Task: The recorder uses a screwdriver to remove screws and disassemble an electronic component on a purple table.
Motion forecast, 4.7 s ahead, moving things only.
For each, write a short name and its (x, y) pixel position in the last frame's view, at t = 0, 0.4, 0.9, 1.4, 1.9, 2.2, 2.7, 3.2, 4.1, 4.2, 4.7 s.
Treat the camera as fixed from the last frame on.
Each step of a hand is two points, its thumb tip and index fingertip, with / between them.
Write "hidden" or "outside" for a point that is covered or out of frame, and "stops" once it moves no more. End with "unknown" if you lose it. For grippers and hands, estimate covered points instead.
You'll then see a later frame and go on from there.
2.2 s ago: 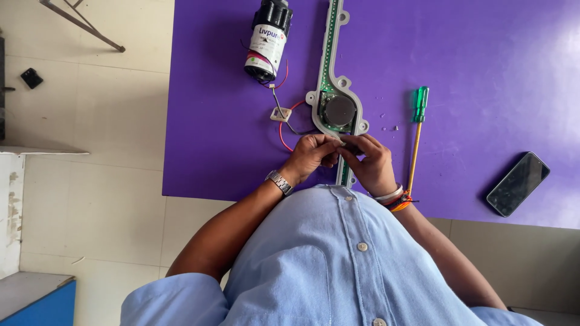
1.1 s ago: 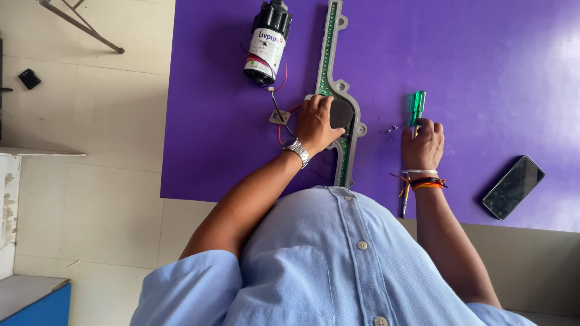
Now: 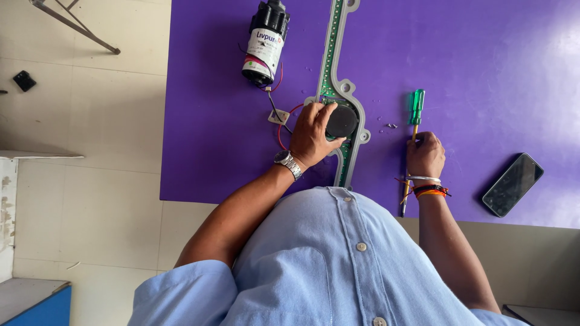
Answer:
green-handled screwdriver: (414, 137) (413, 136) (438, 116) (464, 86) (423, 100) (419, 99) (416, 99) (405, 108) (382, 107) (380, 99) (360, 81)
long grey housing with green circuit board: (333, 96) (329, 96) (328, 99) (335, 100) (331, 101) (330, 101) (329, 101) (327, 103) (326, 104) (327, 104) (321, 103)
left hand: (342, 139)/(334, 103) (339, 135)/(330, 103) (310, 128)/(299, 101) (322, 122)/(316, 103) (319, 125)/(322, 109) (319, 125)/(321, 110) (318, 125)/(320, 110) (316, 127)/(318, 110) (316, 127)/(319, 110) (316, 128)/(319, 112) (339, 108)/(341, 84)
right hand: (410, 141)/(417, 139) (411, 141)/(417, 139) (434, 124)/(443, 119) (426, 92)/(450, 89) (392, 101)/(411, 94) (388, 101)/(406, 94) (386, 102)/(404, 94) (378, 108)/(395, 102) (362, 108)/(365, 102) (359, 102)/(361, 97) (343, 91)/(351, 84)

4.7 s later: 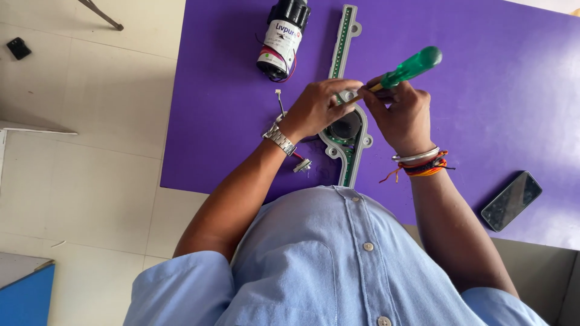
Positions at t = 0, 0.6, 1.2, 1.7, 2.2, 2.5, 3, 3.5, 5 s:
green-handled screwdriver: (388, 81) (377, 92) (376, 97) (369, 83) (371, 77) (368, 84) (375, 84) (371, 80) (381, 78)
left hand: (356, 107)/(361, 84) (358, 106)/(361, 95) (363, 109)/(349, 102) (364, 101)/(353, 92) (360, 102)/(360, 91) (363, 101)/(345, 93) (356, 104)/(349, 91) (357, 106)/(350, 91) (330, 111)/(337, 107)
right hand: (365, 90)/(373, 84) (413, 55)/(400, 65) (426, 54)/(403, 50) (387, 62)/(376, 51) (361, 86)/(369, 66) (350, 95)/(358, 81) (354, 92)/(360, 80) (354, 92)/(362, 77) (364, 91)/(370, 77)

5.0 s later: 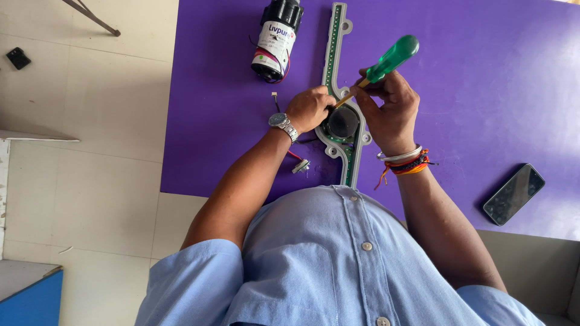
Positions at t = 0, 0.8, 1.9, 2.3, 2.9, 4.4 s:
green-handled screwdriver: (372, 75) (398, 73) (422, 144) (422, 145) (419, 142) (419, 142)
small metal screw: hidden hidden (356, 117) (361, 151) (357, 156) hidden
left hand: (326, 109)/(332, 106) (328, 109)/(335, 105) (353, 119)/(355, 120) (357, 151)/(359, 155) (347, 155)/(351, 159) (317, 132)/(310, 119)
right hand: (357, 88)/(362, 74) (373, 86)/(380, 70) (418, 145)/(427, 141) (415, 140)/(429, 131) (363, 159)/(365, 152) (342, 137)/(344, 95)

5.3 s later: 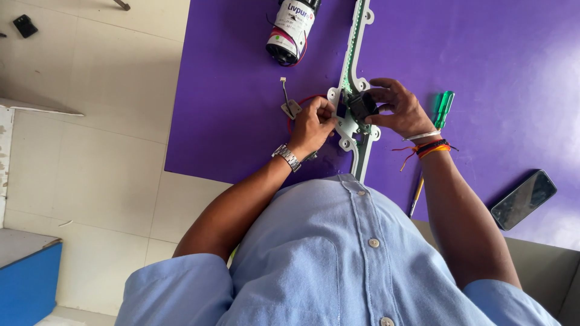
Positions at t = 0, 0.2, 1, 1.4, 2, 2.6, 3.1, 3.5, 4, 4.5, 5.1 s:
long grey housing with green circuit board: (349, 90) (352, 89) (358, 86) (359, 87) (359, 89) (358, 89) (360, 90) (366, 88) (368, 87) (367, 87) (373, 87)
round black plastic cover: (362, 106) (365, 104) (369, 107) (375, 106) (372, 109) (368, 112) (374, 111) (381, 108) (381, 107) (381, 107) (375, 113)
left hand: (338, 118)/(332, 112) (341, 117)/(335, 104) (347, 114)/(333, 82) (349, 116)/(344, 98) (349, 117)/(344, 100) (346, 117)/(345, 106) (348, 120)/(343, 99) (341, 103)/(345, 92) (351, 105)/(349, 95) (349, 103)/(347, 94) (342, 86)/(347, 95)
right hand: (367, 122)/(371, 81) (374, 119)/(376, 80) (364, 119)/(372, 88) (368, 117)/(377, 91) (365, 129)/(374, 92) (358, 135)/(371, 102) (365, 132)/(382, 99) (370, 130)/(389, 97) (370, 129)/(389, 97) (371, 128)/(388, 96) (363, 134)/(383, 86)

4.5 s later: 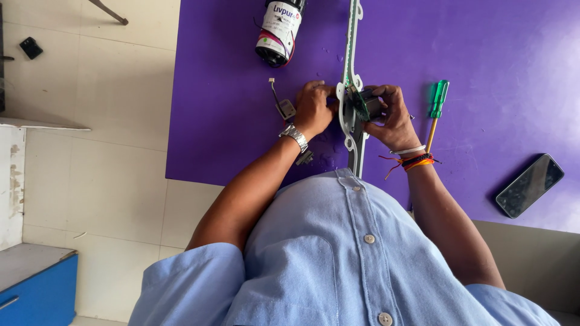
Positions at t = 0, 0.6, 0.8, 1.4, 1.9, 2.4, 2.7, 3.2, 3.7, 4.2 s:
long grey housing with green circuit board: (349, 86) (356, 86) (357, 86) (349, 91) (345, 94) (338, 94) (338, 94) (375, 50) stops
round black plastic cover: (370, 105) (364, 111) (361, 111) (377, 112) (362, 118) (361, 113) (368, 105) (378, 101) (373, 107) (378, 103)
left hand: (340, 103)/(338, 93) (331, 86)/(338, 95) (346, 81)/(335, 92) (343, 88)/(334, 98) (340, 94)/(332, 100) (331, 101)/(325, 104) (326, 102)/(322, 104) (344, 100)/(337, 77) (369, 133)/(371, 72) (369, 134)/(349, 49)
right hand: (362, 126)/(376, 94) (355, 132)/(370, 83) (354, 134)/(361, 90) (364, 129)/(377, 91) (361, 138)/(365, 101) (354, 131)/(361, 96) (367, 116)/(377, 85) (410, 91)/(373, 83) (399, 93)/(366, 90) (422, 106)/(407, 64)

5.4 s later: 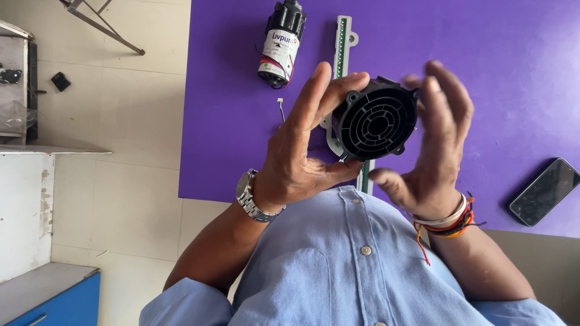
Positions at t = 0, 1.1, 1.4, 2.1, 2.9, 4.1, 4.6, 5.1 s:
round black plastic cover: (377, 122) (382, 128) (379, 134) (384, 134) (382, 124) (362, 112) (360, 122) (359, 117)
left hand: (372, 157)/(324, 65) (370, 165)/(317, 65) (369, 175)/(322, 72) (374, 176)/(340, 74) (360, 153)/(354, 107) (350, 142)/(340, 103) (350, 151)/(342, 106) (345, 148)/(339, 106)
right hand: (380, 173)/(434, 77) (374, 216)/(403, 161) (354, 207)/(390, 145) (361, 175)/(397, 145) (407, 144)/(411, 107) (334, 200)/(362, 121) (344, 196)/(387, 99) (403, 112)/(417, 108)

